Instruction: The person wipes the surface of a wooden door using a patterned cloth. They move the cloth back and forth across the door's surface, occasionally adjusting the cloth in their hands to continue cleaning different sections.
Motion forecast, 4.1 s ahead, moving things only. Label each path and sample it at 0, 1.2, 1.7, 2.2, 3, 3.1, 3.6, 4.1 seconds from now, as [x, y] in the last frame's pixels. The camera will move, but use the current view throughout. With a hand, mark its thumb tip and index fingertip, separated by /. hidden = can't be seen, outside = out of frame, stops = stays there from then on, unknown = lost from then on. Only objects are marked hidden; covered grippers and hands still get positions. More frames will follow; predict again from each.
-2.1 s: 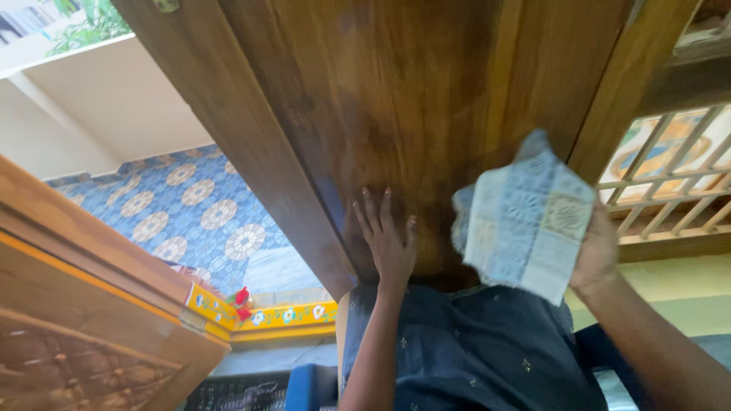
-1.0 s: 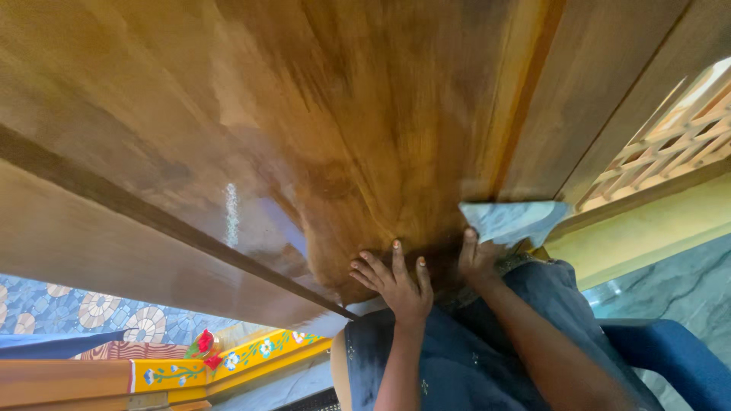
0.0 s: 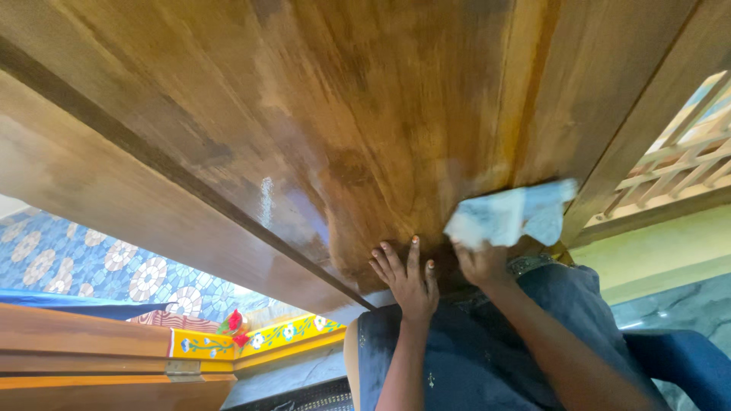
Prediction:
blue and white patterned cloth: [511, 216] [379, 204] [410, 262] [458, 221] [441, 249] [452, 229] [591, 135] [583, 216]
left hand: [430, 261]/[413, 239] [374, 298]/[339, 285] [376, 292]/[347, 279] [382, 281]/[350, 264] [381, 276]/[353, 258] [382, 275]/[355, 256] [387, 272]/[359, 255] [392, 270]/[359, 256]
right hand: [456, 241]/[459, 225] [343, 248]/[348, 225] [400, 295]/[395, 277] [427, 243]/[438, 218] [422, 270]/[430, 258] [436, 247]/[449, 233] [532, 157]/[593, 131] [568, 212]/[564, 203]

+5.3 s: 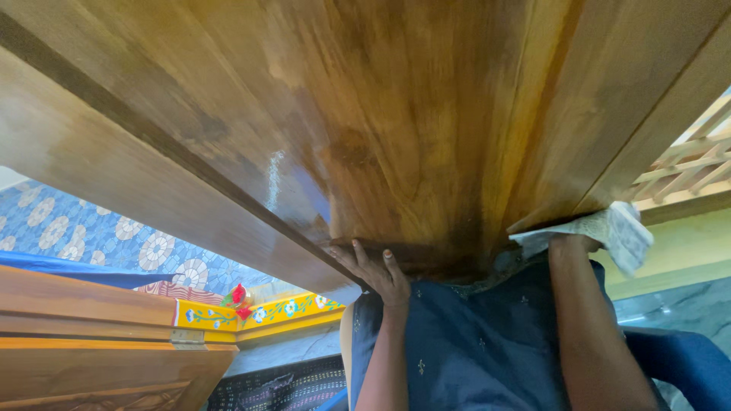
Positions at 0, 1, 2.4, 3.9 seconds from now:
blue and white patterned cloth: [592, 228] [634, 188] [527, 199] [611, 190]
right hand: [621, 210]/[609, 182] [618, 178]/[659, 174] [469, 219]/[474, 202] [583, 187]/[612, 173]

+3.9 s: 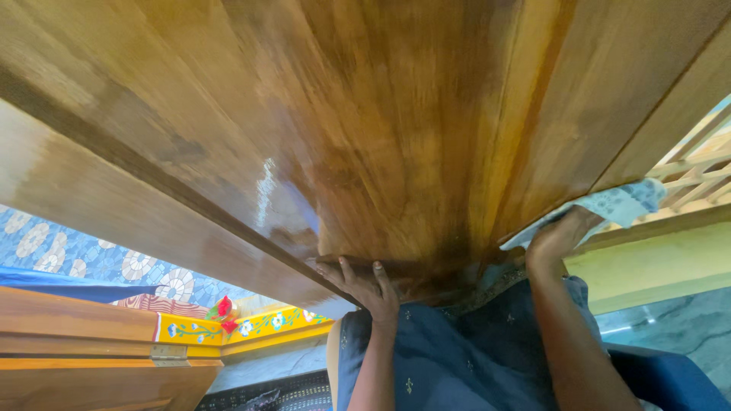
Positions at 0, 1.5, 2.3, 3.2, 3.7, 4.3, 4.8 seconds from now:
blue and white patterned cloth: [600, 205] [602, 204] [602, 214] [420, 251] [425, 251] [475, 238] [435, 254]
right hand: [572, 203]/[600, 189] [584, 205]/[611, 189] [598, 213]/[607, 203] [421, 278]/[425, 268] [411, 282]/[417, 263] [438, 252]/[435, 239] [409, 291]/[401, 273]

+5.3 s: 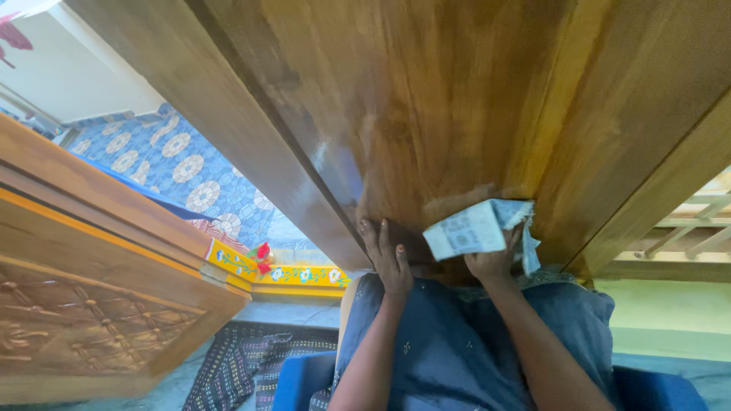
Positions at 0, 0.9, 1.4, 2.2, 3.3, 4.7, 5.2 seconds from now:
blue and white patterned cloth: [482, 228] [466, 233] [406, 209] [443, 241] [415, 314] outside outside
left hand: [400, 245]/[381, 221] [387, 238]/[369, 222] [401, 241]/[388, 225] [380, 234]/[372, 218] [427, 284]/[430, 283] [423, 360]/[415, 356] [409, 371]/[423, 360]
right hand: [457, 239]/[468, 223] [450, 252]/[463, 233] [388, 222]/[379, 208] [412, 239]/[402, 223] [433, 315]/[420, 273] outside [420, 385]/[423, 371]

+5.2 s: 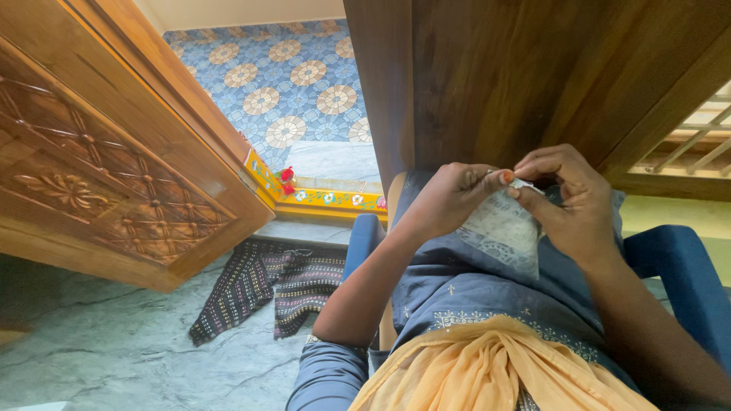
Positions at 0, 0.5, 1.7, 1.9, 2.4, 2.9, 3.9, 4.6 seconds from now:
blue and white patterned cloth: [503, 228] [485, 203] [534, 195] [563, 225] [530, 206] [517, 227] [497, 195] [561, 52]
left hand: [508, 176]/[508, 186] [474, 143]/[470, 146] [424, 132]/[448, 114] [396, 145]/[422, 154] [500, 154]/[484, 143] [513, 164]/[516, 179] [455, 126]/[462, 127] [420, 120]/[413, 104]
right hand: [513, 191]/[522, 173] [526, 225]/[510, 194] [642, 177]/[647, 180] [689, 182]/[690, 174] [621, 148]/[623, 146] [533, 176]/[527, 162] [546, 167]/[522, 168] [501, 95]/[513, 76]

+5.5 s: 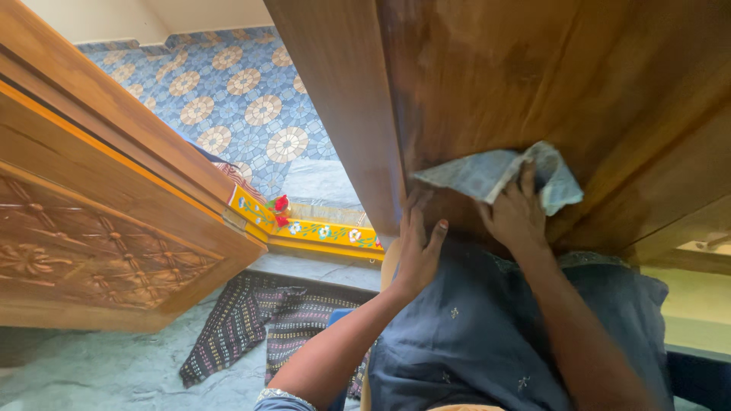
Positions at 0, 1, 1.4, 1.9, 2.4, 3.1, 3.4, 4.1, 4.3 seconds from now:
blue and white patterned cloth: [503, 175] [497, 214] [493, 206] [499, 194] [488, 202] [490, 206] [486, 194] [521, 196] [525, 200]
left hand: [444, 220]/[430, 190] [466, 213]/[436, 169] [451, 206]/[418, 168] [444, 202]/[418, 168] [468, 219]/[430, 170] [453, 207]/[427, 158] [456, 205]/[425, 158] [477, 229]/[476, 204] [480, 245]/[476, 236]
right hand: [475, 200]/[485, 179] [455, 236]/[456, 222] [471, 226]/[474, 217] [443, 218]/[452, 201] [453, 219]/[459, 200] [439, 228]/[442, 215] [446, 219]/[450, 191] [485, 192]/[531, 159] [488, 192]/[526, 158]

